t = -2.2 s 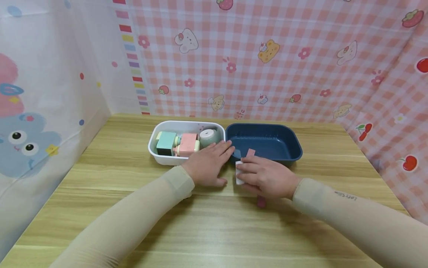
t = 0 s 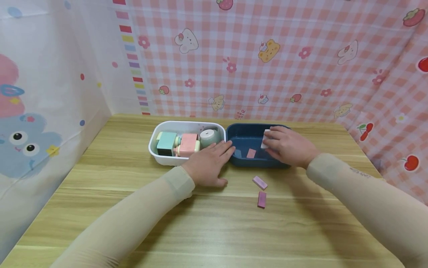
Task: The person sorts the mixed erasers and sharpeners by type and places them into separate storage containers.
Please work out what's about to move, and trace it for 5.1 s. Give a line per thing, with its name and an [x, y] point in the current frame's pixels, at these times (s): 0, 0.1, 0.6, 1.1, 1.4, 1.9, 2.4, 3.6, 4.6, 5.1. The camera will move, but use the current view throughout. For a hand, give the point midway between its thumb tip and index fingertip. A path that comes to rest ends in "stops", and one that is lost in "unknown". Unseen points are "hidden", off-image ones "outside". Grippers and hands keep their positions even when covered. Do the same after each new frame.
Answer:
white eraser: [265, 139] [265, 138] [264, 137] [263, 138] [263, 138] [262, 138] hidden [254, 149] stops
right hand: [260, 147] [261, 146] [260, 145] [259, 144] [259, 145] [258, 145] [258, 148] [253, 154] [251, 168] [253, 186]

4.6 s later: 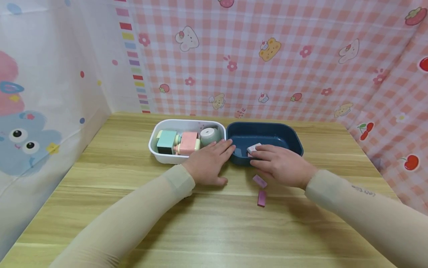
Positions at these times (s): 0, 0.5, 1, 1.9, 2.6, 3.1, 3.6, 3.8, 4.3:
right hand: [252, 167] [253, 185] [255, 206] [256, 203] [256, 201] [255, 201] [255, 194] [256, 190] [257, 181]

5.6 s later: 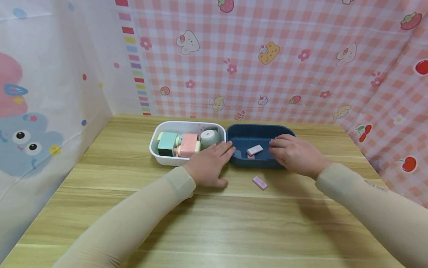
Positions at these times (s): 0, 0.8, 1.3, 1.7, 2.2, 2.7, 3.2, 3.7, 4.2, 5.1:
right hand: [267, 153] [267, 147] [266, 146] [265, 147] [264, 149] [263, 150] [257, 160] [256, 175] [254, 184] [256, 182]

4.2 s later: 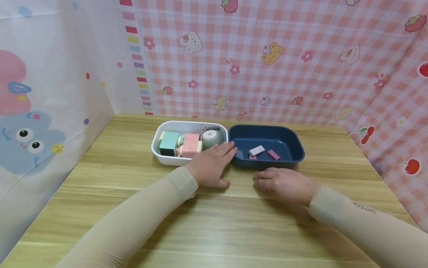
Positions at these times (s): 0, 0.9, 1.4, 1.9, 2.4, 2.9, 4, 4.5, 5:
light pink eraser: [260, 182] [256, 181] [257, 181] [255, 182] hidden hidden [256, 166] [260, 159] [267, 150]
right hand: [255, 185] [258, 183] [256, 186] [254, 189] [255, 190] [254, 188] [255, 177] [257, 169] [263, 160]

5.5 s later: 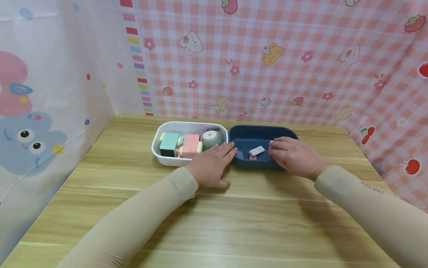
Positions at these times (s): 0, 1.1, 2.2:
light pink eraser: [272, 144] [275, 140] [261, 157]

